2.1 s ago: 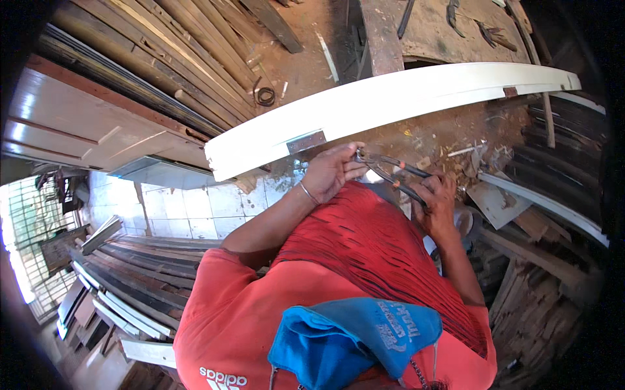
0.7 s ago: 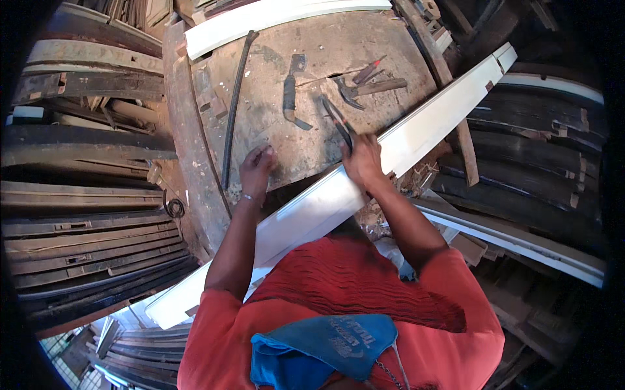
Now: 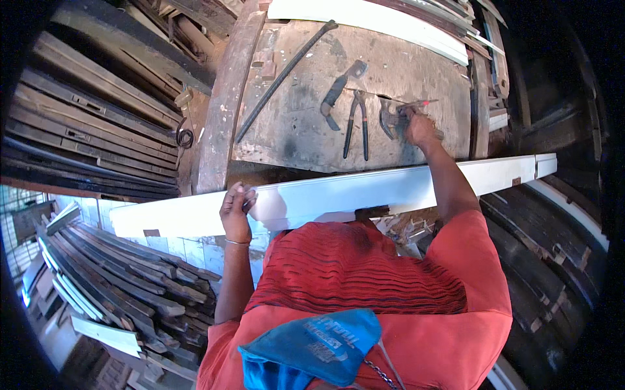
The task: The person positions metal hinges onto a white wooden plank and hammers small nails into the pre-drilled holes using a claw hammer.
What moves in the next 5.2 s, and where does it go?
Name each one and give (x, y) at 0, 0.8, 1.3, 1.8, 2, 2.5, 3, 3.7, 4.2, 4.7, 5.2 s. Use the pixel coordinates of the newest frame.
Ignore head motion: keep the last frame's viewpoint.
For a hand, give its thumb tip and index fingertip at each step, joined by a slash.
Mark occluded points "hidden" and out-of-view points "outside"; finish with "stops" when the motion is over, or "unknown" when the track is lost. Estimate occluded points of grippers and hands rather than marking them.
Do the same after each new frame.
claw hammer with wooden handle: (399, 121) (399, 121) (403, 120) (398, 129) (327, 167) (234, 223) (201, 204) (167, 227) (149, 239) (188, 213) (188, 232)
long nail-like metal punch: (390, 120) (341, 135) (270, 210) (214, 258) (197, 276) (169, 304) (152, 283) (124, 233) (153, 222) (149, 208) (165, 212)
left hand: (239, 189)/(241, 184) (331, 173)/(322, 157) (272, 233)/(266, 217) (214, 272)/(212, 259) (191, 278)/(195, 272) (146, 299)/(148, 297) (139, 298)/(142, 290) (109, 238)/(108, 230) (136, 240)/(134, 228) (138, 218)/(139, 211) (151, 227)/(154, 222)
right hand: (407, 128)/(406, 110) (379, 129)/(368, 124) (397, 129)/(402, 112) (382, 133)/(386, 130) (313, 179)/(319, 176) (228, 239)/(236, 225) (203, 213)/(198, 199) (157, 235)/(156, 216) (133, 236)/(140, 231) (200, 212)/(203, 195) (195, 235)/(211, 232)

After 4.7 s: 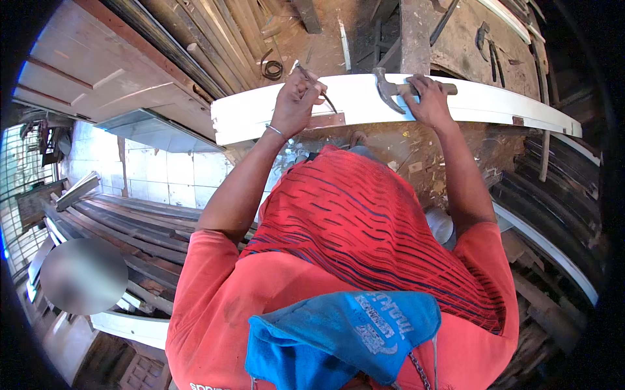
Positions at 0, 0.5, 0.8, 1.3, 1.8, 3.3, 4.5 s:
claw hammer with wooden handle: (405, 89) (417, 105) (429, 132) (452, 140) (395, 139) (467, 136) (429, 126)
long nail-like metal punch: (316, 88) (341, 97) (345, 102) (356, 107) (355, 107) (360, 117) (319, 114)
left hand: (319, 86)/(317, 80) (346, 100)/(346, 96) (350, 107)/(350, 104) (352, 114)/(354, 111) (353, 113)/(357, 109) (408, 108)/(396, 112) (312, 108)/(313, 100)
right hand: (406, 95)/(411, 78) (418, 113)/(422, 117) (421, 142)/(419, 153) (415, 160)/(416, 147) (405, 165)/(409, 162) (467, 137)/(455, 140) (419, 136)/(418, 141)

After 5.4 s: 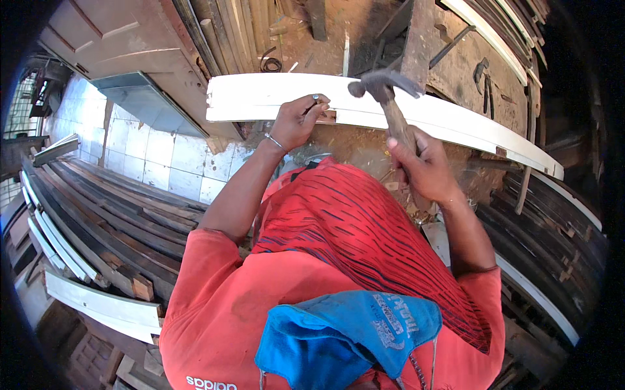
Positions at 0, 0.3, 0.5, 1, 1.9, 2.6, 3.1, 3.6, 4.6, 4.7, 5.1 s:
claw hammer with wooden handle: (396, 122) (368, 114) (369, 71) (453, 25) (398, 83) (391, 94) (391, 90) (392, 91) (419, 160) (418, 164) (416, 164)
long nail-like metal punch: (321, 107) (326, 104) (323, 102) (325, 102) (330, 108) (307, 120) (310, 126) (299, 136) (334, 91) (335, 91) (336, 103)
left hand: (323, 106)/(324, 105) (326, 107)/(330, 103) (323, 105)/(326, 100) (327, 107)/(329, 103) (334, 97)/(328, 87) (295, 128)/(292, 123) (310, 136)/(305, 134) (304, 141)/(304, 135) (338, 91)/(335, 84) (339, 92)/(336, 87) (331, 113)/(330, 106)
right hand: (394, 141)/(392, 142) (371, 136)/(384, 117) (366, 110)/(377, 104) (395, 85)/(392, 77) (385, 95)/(398, 90) (381, 100)/(393, 90) (381, 99)/(394, 89) (381, 98)/(396, 88) (402, 165)/(409, 154) (402, 167)/(407, 159) (400, 169)/(403, 163)

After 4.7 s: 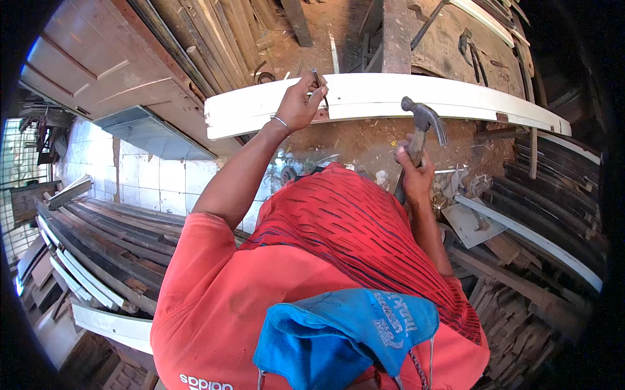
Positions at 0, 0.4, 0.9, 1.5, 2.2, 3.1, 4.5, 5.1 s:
claw hammer with wooden handle: (416, 143) (415, 145) (410, 140) (402, 135) (481, 104) (528, 137) (413, 86) (409, 80)
long nail-like metal punch: (320, 89) (325, 100) (324, 95) (332, 97) (342, 97) (343, 96) (350, 96) (302, 112)
left hand: (324, 89)/(321, 85) (321, 110)/(320, 104) (329, 96)/(328, 90) (333, 105)/(333, 101) (337, 106)/(340, 100) (340, 105)/(340, 101) (365, 78)/(360, 94) (274, 92)/(291, 102)
right hand: (401, 150)/(405, 141) (400, 152)/(402, 146) (393, 149)/(399, 133) (386, 150)/(390, 136) (428, 110)/(420, 90) (489, 118)/(462, 108) (401, 96)/(411, 85) (398, 91)/(411, 77)

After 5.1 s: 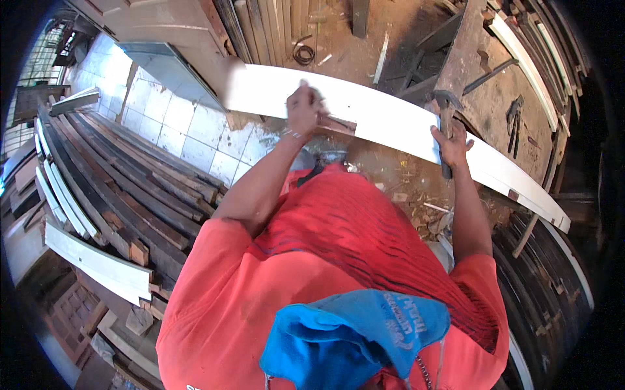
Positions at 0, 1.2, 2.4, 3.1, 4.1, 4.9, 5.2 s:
claw hammer with wooden handle: (446, 123) (440, 173) (511, 190) (446, 108) (439, 132) stops
long nail-like metal punch: (330, 117) (338, 114) (353, 117) (349, 118) (360, 130) (323, 103) (320, 111)
left hand: (310, 86)/(323, 101) (334, 108)/(333, 100) (349, 122)/(351, 113) (349, 121)/(350, 114) (419, 132)/(399, 138) (311, 92)/(313, 87) (316, 105)/(321, 98)
right hand: (430, 129)/(449, 119) (421, 177)/(435, 162) (427, 193)/(433, 148) (421, 156)/(424, 127) (424, 136)/(441, 126) stops

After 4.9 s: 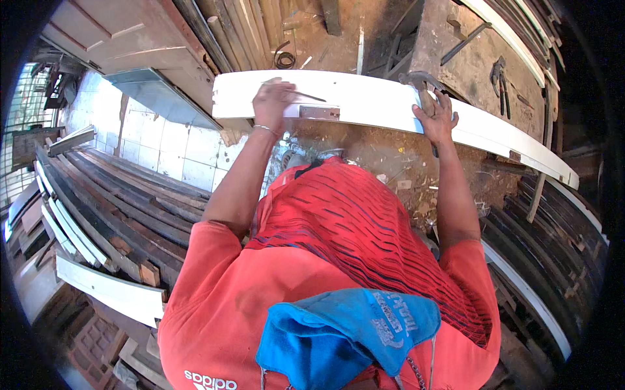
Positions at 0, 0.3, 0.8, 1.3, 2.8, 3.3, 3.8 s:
claw hammer with wooden handle: (428, 103) (427, 103) (428, 102) (434, 102) (418, 122) (405, 104) (402, 40)
long nail-like metal punch: (303, 95) (300, 102) (311, 116) (315, 116) (316, 104) (325, 102) (330, 101)
left hand: (289, 86)/(291, 82) (296, 96)/(299, 89) (317, 118)/(318, 111) (318, 118)/(319, 110) (317, 100)/(321, 96) (328, 104)/(331, 98) (333, 106)/(335, 99)
right hand: (412, 109)/(426, 97) (413, 109)/(427, 98) (413, 108)/(426, 96) (418, 107)/(430, 94) (409, 133)/(403, 126) (394, 128)/(391, 110) (365, 92)/(371, 64)

